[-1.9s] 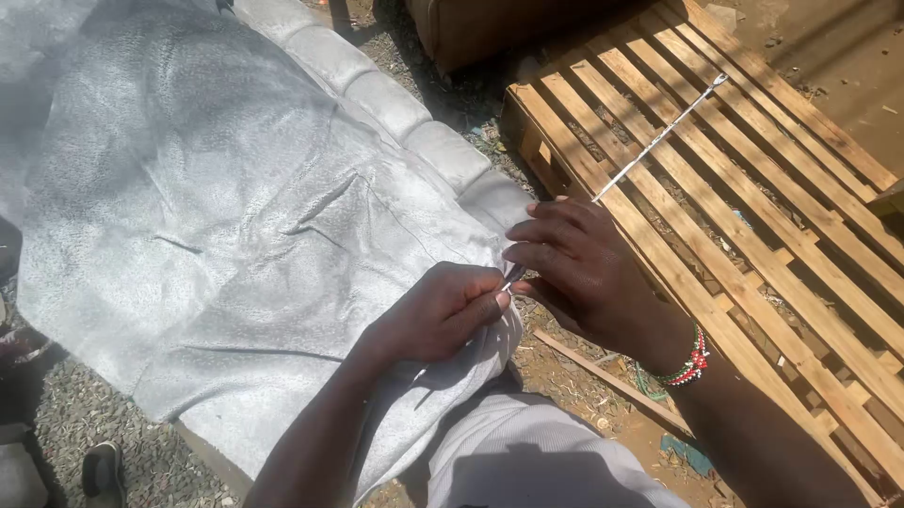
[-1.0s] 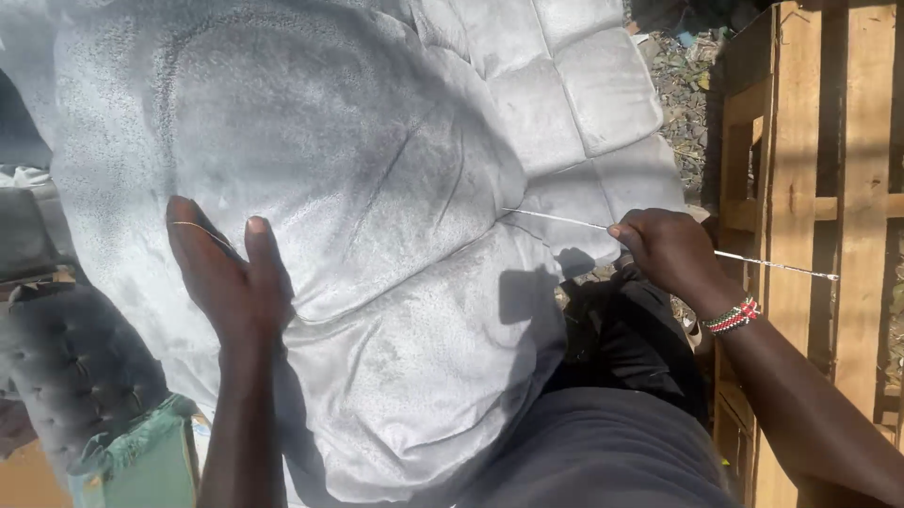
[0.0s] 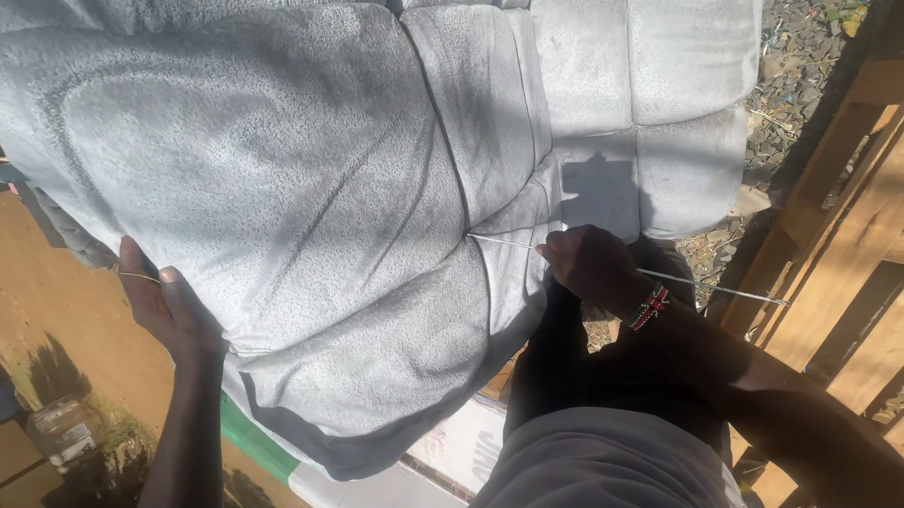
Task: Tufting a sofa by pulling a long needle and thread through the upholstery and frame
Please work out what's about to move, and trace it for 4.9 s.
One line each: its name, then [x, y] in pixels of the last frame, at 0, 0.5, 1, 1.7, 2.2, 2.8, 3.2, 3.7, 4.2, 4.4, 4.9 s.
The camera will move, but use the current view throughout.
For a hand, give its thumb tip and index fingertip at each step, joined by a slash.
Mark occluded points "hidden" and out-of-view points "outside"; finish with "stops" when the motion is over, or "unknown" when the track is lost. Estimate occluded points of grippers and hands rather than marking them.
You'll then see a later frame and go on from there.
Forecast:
long metal upholstery needle: [624, 270] [626, 258] [528, 236] [502, 234] [482, 233] stops
short piece of tufting thread: [138, 275] [150, 272] [134, 286] [147, 289] [317, 362] [602, 482] outside [597, 409] [519, 392] [520, 375] [493, 350]
left hand: [165, 272]/[129, 240] [184, 272]/[138, 240] [168, 274]/[126, 245] [179, 276]/[137, 249] [537, 418]/[549, 414] [594, 462]/[593, 444] outside [561, 402]/[562, 391] [539, 393]/[538, 382] [522, 389]/[526, 382] [455, 363]/[464, 367]
right hand: [540, 253]/[560, 262] [519, 246]/[542, 257] [561, 245]/[568, 251] [502, 230]/[509, 228] [510, 377]/[477, 341] [598, 504]/[568, 450] outside/[566, 507] [649, 458]/[665, 454] [532, 397]/[512, 372] [517, 372]/[510, 345] [528, 333]/[529, 334]

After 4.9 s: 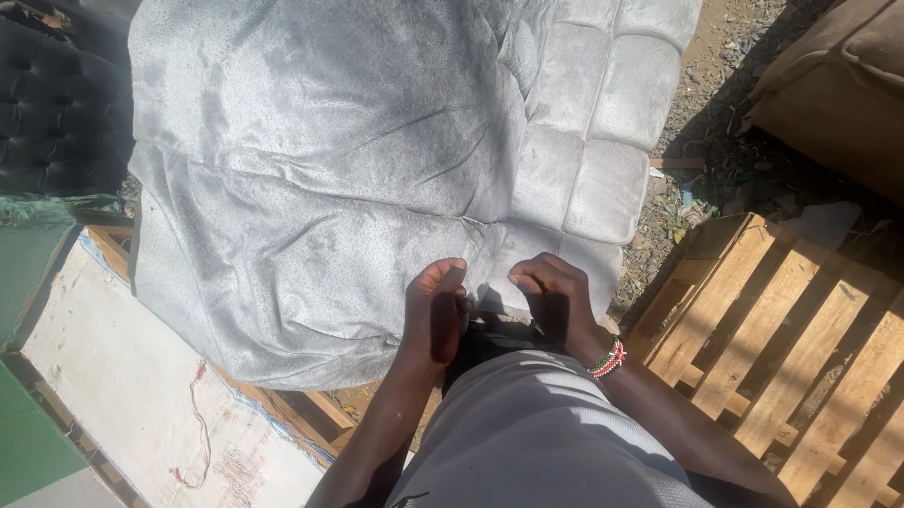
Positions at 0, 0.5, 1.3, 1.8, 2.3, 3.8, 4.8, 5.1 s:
short piece of tufting thread: [487, 271] [491, 229] stops
left hand: [464, 262]/[466, 271] [222, 148]/[223, 156] stops
right hand: [512, 272]/[510, 276] [500, 232]/[499, 228] [494, 232]/[494, 232] [489, 235]/[490, 231] [488, 232]/[489, 227] [486, 227]/[484, 223] [492, 231]/[491, 229] [493, 230]/[490, 229]

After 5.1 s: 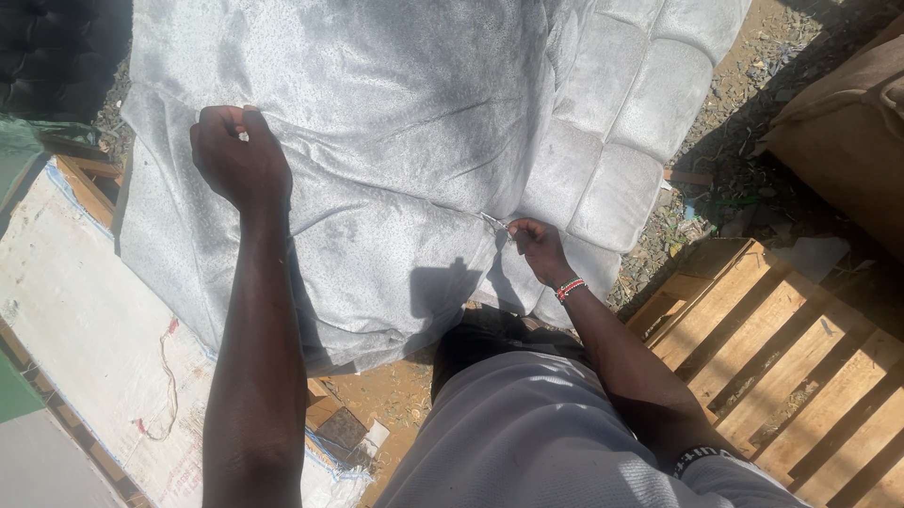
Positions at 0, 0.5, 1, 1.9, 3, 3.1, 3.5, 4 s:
short piece of tufting thread: [506, 227] [504, 226] [504, 226] [519, 208] [535, 217] hidden hidden hidden
left hand: [244, 114]/[244, 123] [243, 115]/[245, 124] [245, 116]/[247, 125] [244, 115]/[246, 124] [225, 187]/[243, 179] [185, 271]/[217, 247] [132, 307]/[164, 294] [158, 213]/[173, 209]
right hand: [511, 229]/[507, 227] [507, 229]/[505, 226] [505, 230]/[504, 225] [534, 192]/[532, 199] [568, 193]/[563, 190] [477, 231]/[487, 221] [266, 225]/[339, 220] [281, 163]/[284, 222]

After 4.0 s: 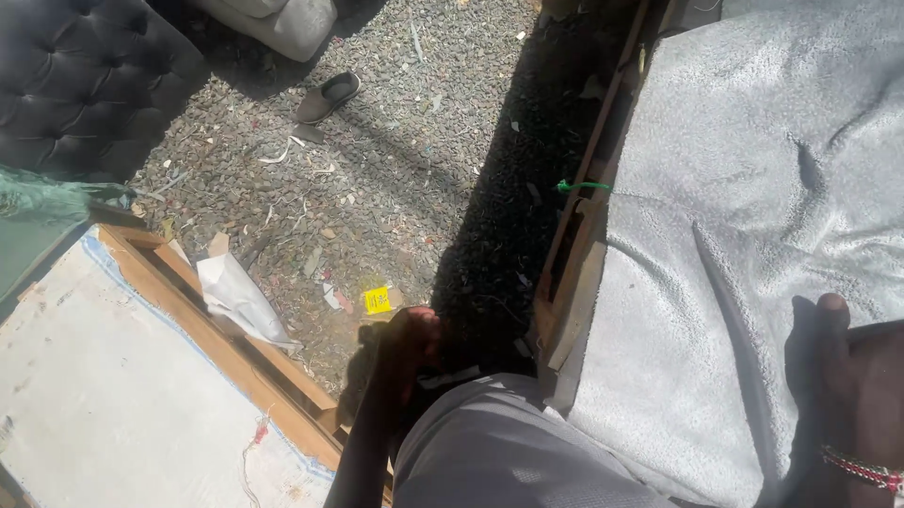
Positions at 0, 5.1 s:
left hand: [432, 322]/[433, 314] [407, 232]/[405, 243]
right hand: [814, 291]/[822, 360] [840, 348]/[843, 370]

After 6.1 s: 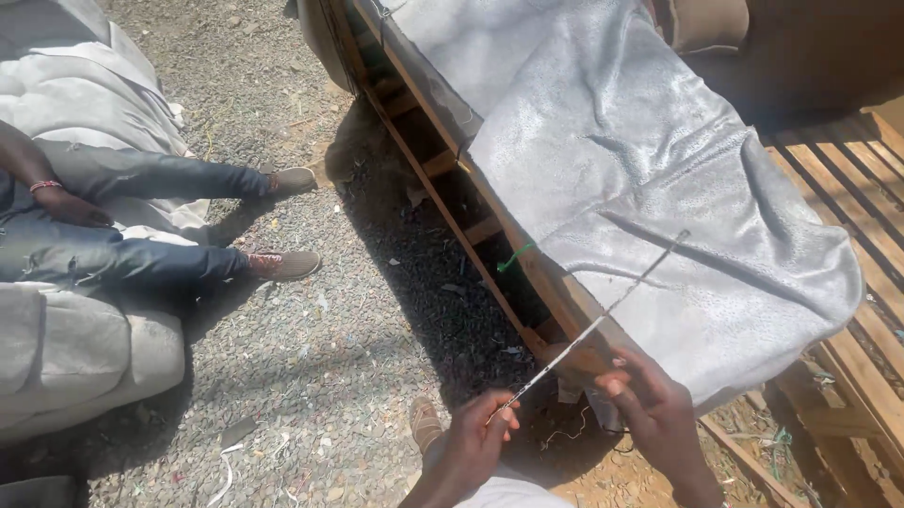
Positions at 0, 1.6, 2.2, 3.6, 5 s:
long metal upholstery needle: [593, 325] outside outside outside [637, 45]
left hand: [509, 410]/[520, 409] [645, 192]/[622, 184] [707, 142]/[660, 162] outside outside
right hand: [611, 384]/[612, 345] outside outside outside [657, 42]/[663, 44]

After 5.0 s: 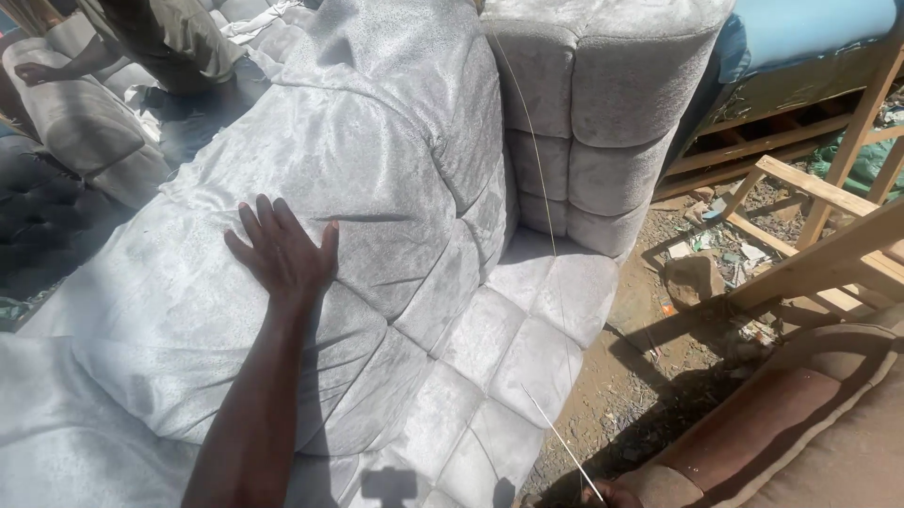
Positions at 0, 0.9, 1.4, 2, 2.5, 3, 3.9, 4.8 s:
long metal upholstery needle: [568, 449] hidden hidden outside [235, 270] [192, 262] stops
long strand of tufting thread: [544, 198] hidden hidden hidden [326, 360] [295, 175] [293, 171] [297, 166]
left hand: [340, 230]/[287, 209] outside unknown

